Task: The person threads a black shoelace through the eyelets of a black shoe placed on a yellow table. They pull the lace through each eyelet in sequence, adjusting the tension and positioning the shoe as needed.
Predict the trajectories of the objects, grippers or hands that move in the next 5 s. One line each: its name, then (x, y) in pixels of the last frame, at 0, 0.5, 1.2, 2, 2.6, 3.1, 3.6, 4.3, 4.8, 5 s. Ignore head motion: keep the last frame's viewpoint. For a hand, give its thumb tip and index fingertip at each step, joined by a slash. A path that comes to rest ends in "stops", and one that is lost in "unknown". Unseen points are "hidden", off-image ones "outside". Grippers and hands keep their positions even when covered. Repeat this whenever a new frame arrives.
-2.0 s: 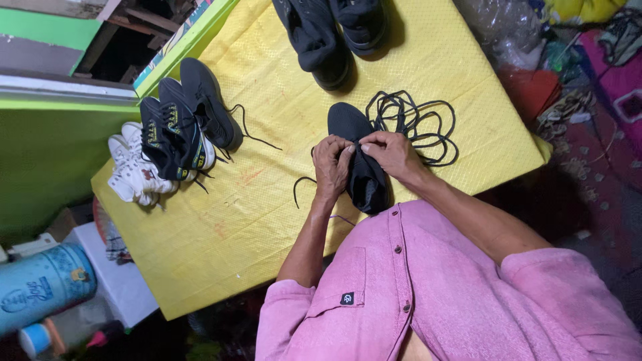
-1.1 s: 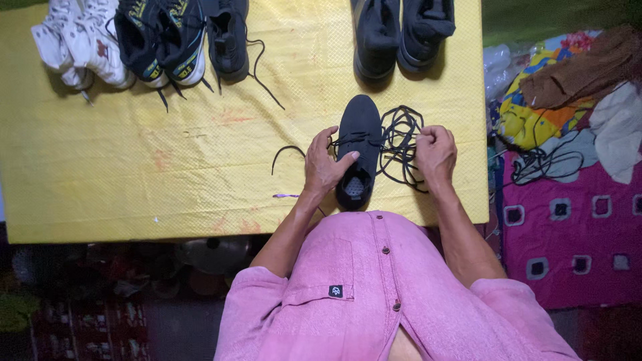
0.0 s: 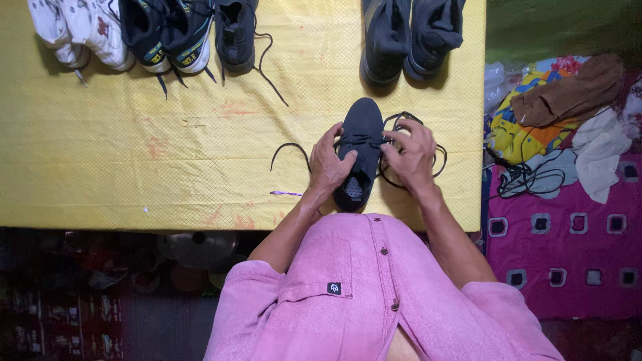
left hand: (355, 154)/(338, 123) (357, 151)/(352, 126) (359, 154)/(348, 127) (352, 145)/(345, 126) (347, 142)/(344, 127) (339, 138)/(333, 130) (333, 126)/(330, 126) (320, 104)/(318, 101) (297, 88)/(291, 85) (339, 109)/(334, 99)
right hand: (388, 147)/(389, 137) (384, 147)/(386, 145) (377, 150)/(381, 142) (397, 143)/(401, 133) (387, 146)/(389, 145) (383, 142)/(383, 145) (396, 135)/(394, 135) (449, 123)/(445, 116) (509, 124)/(492, 116) (490, 104)/(452, 88)

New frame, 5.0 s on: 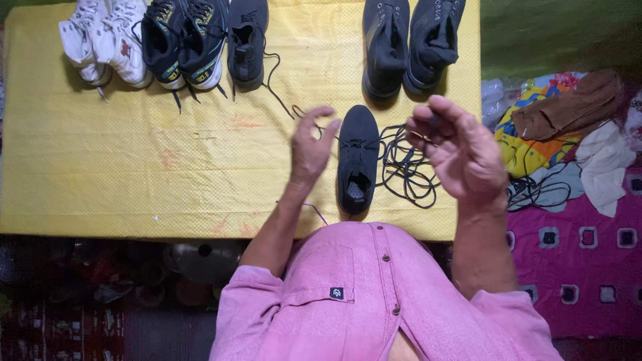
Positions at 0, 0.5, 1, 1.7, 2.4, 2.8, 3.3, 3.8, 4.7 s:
black shoelace: (359, 143) (373, 145) (360, 154) (355, 147) stops
left hand: (337, 122)/(332, 113) (383, 152)/(381, 139) (361, 160)/(359, 156) (348, 157)/(334, 149) (342, 156)/(331, 145) (342, 158)/(330, 147) (344, 157)/(332, 144) (344, 157)/(333, 143) (329, 147)/(326, 144)
right hand: (474, 116)/(440, 102) (441, 116)/(407, 105) (372, 161)/(367, 137) (376, 154)/(375, 149) (363, 151)/(364, 149) (358, 152)/(360, 152) (357, 153)/(358, 152) (354, 154)/(357, 153) (380, 157)/(372, 139)

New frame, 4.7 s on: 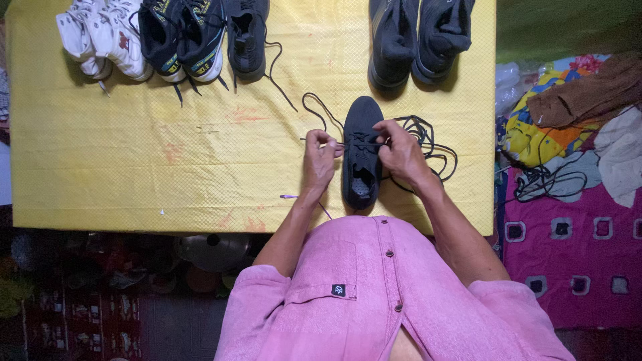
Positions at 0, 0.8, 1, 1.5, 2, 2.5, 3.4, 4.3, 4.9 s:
left hand: (332, 139)/(329, 136) (348, 146)/(347, 132) (342, 150)/(340, 137) (335, 150)/(329, 137) (312, 139)/(302, 124) (342, 153)/(339, 138) (307, 152)/(306, 145) (338, 151)/(340, 146) (337, 141)/(341, 125)
right hand: (386, 148)/(377, 129) (396, 131)/(394, 125) (399, 132)/(398, 122) (393, 126)/(392, 118) (391, 129)/(390, 119) (377, 130)/(383, 118) (378, 157)/(383, 154) stops

